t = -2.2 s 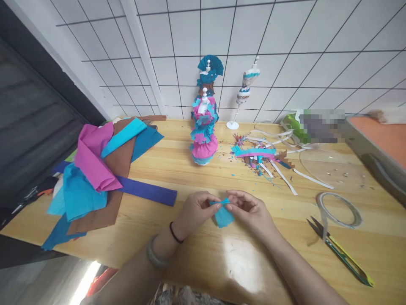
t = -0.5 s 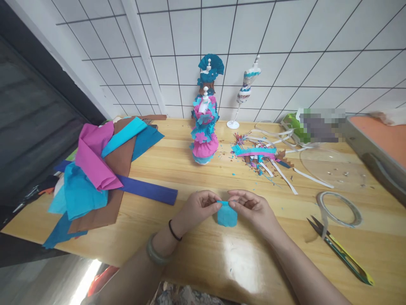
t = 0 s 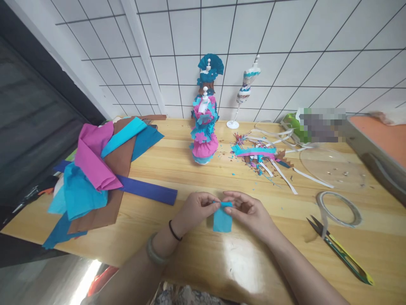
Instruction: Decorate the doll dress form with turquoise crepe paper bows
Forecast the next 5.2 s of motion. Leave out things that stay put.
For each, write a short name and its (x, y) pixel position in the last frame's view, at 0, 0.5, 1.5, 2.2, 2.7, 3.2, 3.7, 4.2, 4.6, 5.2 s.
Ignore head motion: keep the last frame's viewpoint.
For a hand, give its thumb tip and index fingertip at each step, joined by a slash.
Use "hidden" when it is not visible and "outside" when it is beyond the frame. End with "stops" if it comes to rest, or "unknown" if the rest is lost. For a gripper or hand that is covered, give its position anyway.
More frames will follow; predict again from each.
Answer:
small turquoise crepe paper piece: (223, 218) (222, 218) (224, 215) (225, 215) (226, 215) (223, 214) (222, 215) (224, 210) stops
left hand: (221, 205)/(222, 205) (220, 205)/(221, 206) (219, 204)/(219, 202) (216, 204)/(221, 202) (221, 207)/(220, 200) (220, 205)/(223, 208) (220, 206)/(223, 208) (220, 204)/(222, 204) (217, 201)/(219, 198) (219, 205)/(221, 202)
right hand: (227, 208)/(224, 194) (232, 201)/(226, 195) (229, 204)/(226, 202) (231, 204)/(226, 203) (227, 205)/(228, 202) (228, 208)/(225, 202) (228, 207)/(226, 202) (230, 204)/(228, 199) (231, 204)/(225, 203) (227, 205)/(225, 203)

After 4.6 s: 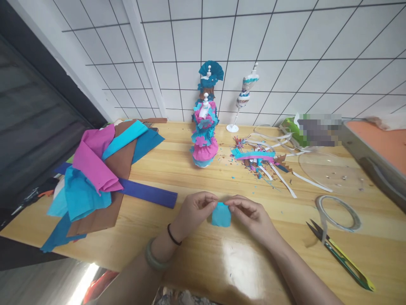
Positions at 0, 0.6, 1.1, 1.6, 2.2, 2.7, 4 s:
left hand: (217, 204)/(219, 201) (219, 209)/(221, 206) (218, 207)/(219, 207) (221, 211)/(222, 211) (220, 208)/(220, 206) stops

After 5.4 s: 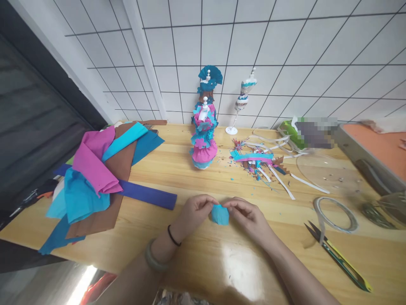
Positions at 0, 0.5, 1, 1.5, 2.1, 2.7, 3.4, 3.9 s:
left hand: (214, 203)/(219, 206) (219, 210)/(220, 205) (217, 207)/(218, 208) (219, 210)/(221, 211) (219, 210)/(219, 207) (216, 207)/(218, 206) (217, 208)/(217, 209) (219, 211)/(217, 207)

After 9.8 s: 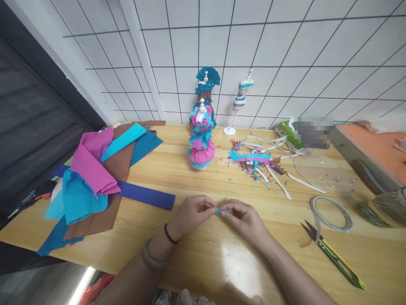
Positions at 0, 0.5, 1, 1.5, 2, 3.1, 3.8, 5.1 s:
right hand: (221, 211)/(219, 213) (226, 208)/(222, 207) (222, 209)/(221, 208) (224, 208)/(223, 207) (224, 207)/(224, 206) (223, 208)/(223, 203) (221, 209)/(221, 201) (221, 211)/(215, 202)

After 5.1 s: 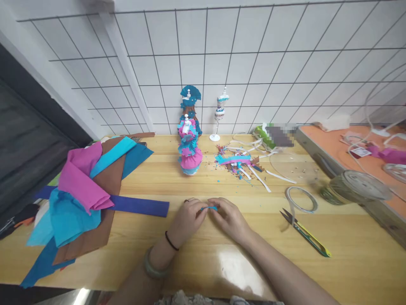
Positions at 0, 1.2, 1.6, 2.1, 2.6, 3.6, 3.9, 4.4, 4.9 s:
small turquoise crepe paper piece: (213, 208) (209, 199) (216, 208) (209, 201) (211, 202) (215, 206) stops
thin roll of double-sided tape: (301, 199) (276, 211) (242, 210) (234, 201) stops
left hand: (206, 210)/(211, 210) (207, 203)/(208, 204) (213, 211)/(215, 213) (208, 204)/(207, 209) (210, 205)/(210, 210) (214, 209)/(214, 211) stops
right hand: (213, 210)/(206, 202) (264, 211)/(265, 214) (233, 213)/(236, 220) (243, 215)/(239, 213) (231, 221)/(224, 216) (220, 223)/(220, 226) (220, 222)/(218, 226) (228, 221)/(227, 225) (225, 214)/(221, 216)

